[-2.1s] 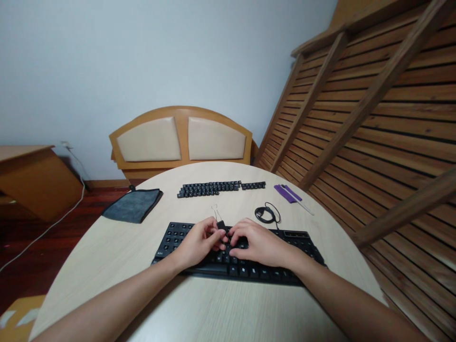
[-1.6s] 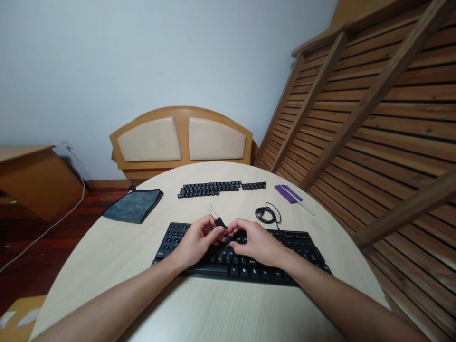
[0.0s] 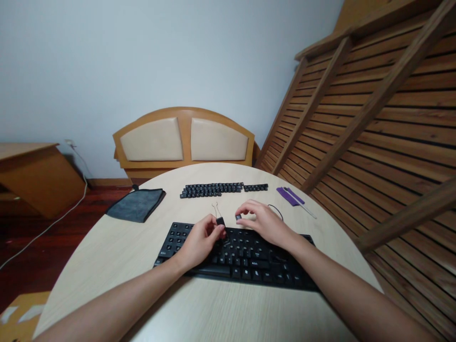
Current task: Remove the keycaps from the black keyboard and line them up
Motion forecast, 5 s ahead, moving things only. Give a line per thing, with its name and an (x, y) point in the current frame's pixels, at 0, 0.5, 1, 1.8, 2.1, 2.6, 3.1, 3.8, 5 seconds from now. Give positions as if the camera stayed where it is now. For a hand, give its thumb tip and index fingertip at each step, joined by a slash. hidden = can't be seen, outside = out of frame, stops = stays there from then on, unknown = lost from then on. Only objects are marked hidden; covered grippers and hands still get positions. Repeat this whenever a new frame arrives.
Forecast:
black wire keycap puller: (219, 219) (221, 221) (222, 221) (222, 221) (223, 221) (228, 229) (231, 233) (228, 232) (226, 228)
black keycap: (239, 217) (228, 195) (224, 194) stops
left hand: (226, 225)/(221, 230) (227, 226)/(223, 231) (227, 226)/(223, 231) (227, 227)/(224, 231) (227, 228)/(225, 231) (233, 236)/(231, 243) (234, 242)/(230, 248) (232, 241)/(226, 245) (232, 236)/(226, 242)
right hand: (238, 221)/(237, 217) (228, 198)/(227, 194) (226, 195)/(225, 193) (233, 211)/(231, 203) (250, 245)/(242, 233) (243, 245)/(234, 234) (243, 244)/(238, 244) (234, 257)/(236, 253) (232, 254)/(231, 248)

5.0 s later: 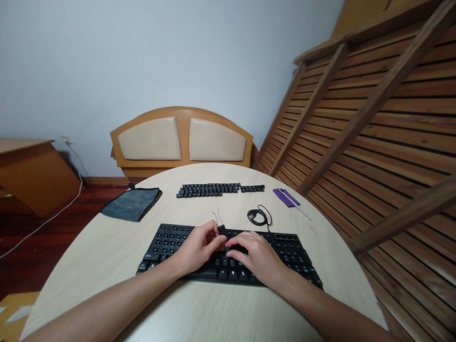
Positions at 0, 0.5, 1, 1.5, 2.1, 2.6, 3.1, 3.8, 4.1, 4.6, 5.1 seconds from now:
black keyboard: (229, 255) (228, 255) (228, 255) (228, 255) (228, 255) (228, 255) (228, 255) (228, 255) (228, 255) (228, 256) (217, 255)
black keycap: (227, 249) (227, 250) (227, 250) (227, 250) (231, 202) (226, 194) stops
left hand: (227, 236)/(221, 242) (228, 237)/(219, 241) (226, 237)/(220, 242) (224, 232)/(218, 237) (220, 229)/(217, 234) stops
right hand: (227, 254)/(225, 249) (226, 258)/(228, 252) (229, 254)/(230, 252) (230, 258)/(226, 252) (232, 202)/(231, 202) (227, 195)/(225, 194) (226, 194)/(224, 192) (225, 193)/(224, 192) (229, 191)/(228, 190) (243, 237)/(241, 230) (233, 237)/(227, 229)

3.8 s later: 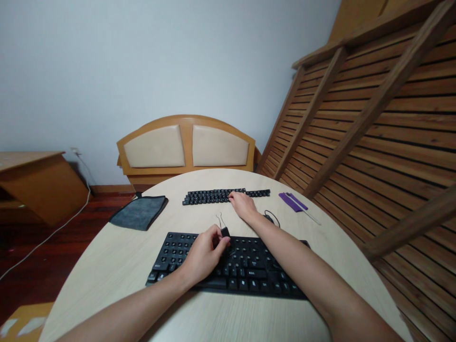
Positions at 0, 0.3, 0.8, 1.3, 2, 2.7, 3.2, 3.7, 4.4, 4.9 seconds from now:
black keyboard: (237, 264) (237, 264) (237, 265) (226, 264) stops
black wire keycap puller: (224, 230) (224, 230) (224, 229) (225, 230) (232, 245) (227, 237) (224, 230) stops
black keycap: hidden hidden hidden hidden hidden (234, 258) (234, 255) (233, 253) (242, 216) (235, 201)
left hand: (228, 237)/(224, 243) (228, 237)/(224, 243) (229, 237)/(225, 242) (228, 236)/(224, 242) (235, 254)/(228, 260) (233, 245)/(226, 251) (230, 239)/(224, 245) stops
right hand: (230, 199)/(229, 198) (234, 197)/(233, 196) (251, 244)/(248, 237) (241, 245)/(235, 237) (239, 269)/(238, 262) (233, 267)/(235, 261) (234, 261)/(233, 253) (231, 257)/(228, 252) (241, 216)/(239, 213) (236, 202)/(233, 200)

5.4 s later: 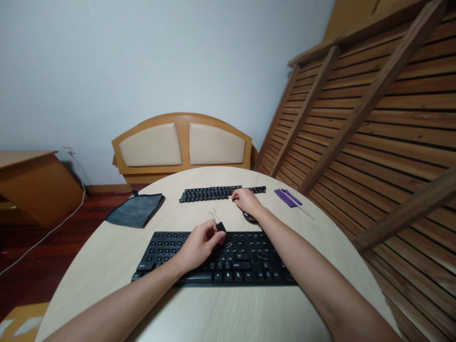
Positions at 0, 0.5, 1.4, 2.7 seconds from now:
black wire keycap puller: (219, 225) (219, 226) (220, 225) (228, 237)
left hand: (226, 232)/(222, 238) (226, 232)/(222, 239) (226, 232)/(222, 238) (234, 246)/(232, 248)
right hand: (237, 200)/(232, 199) (236, 198)/(230, 196) (234, 198)/(231, 193) (248, 277)/(239, 254)

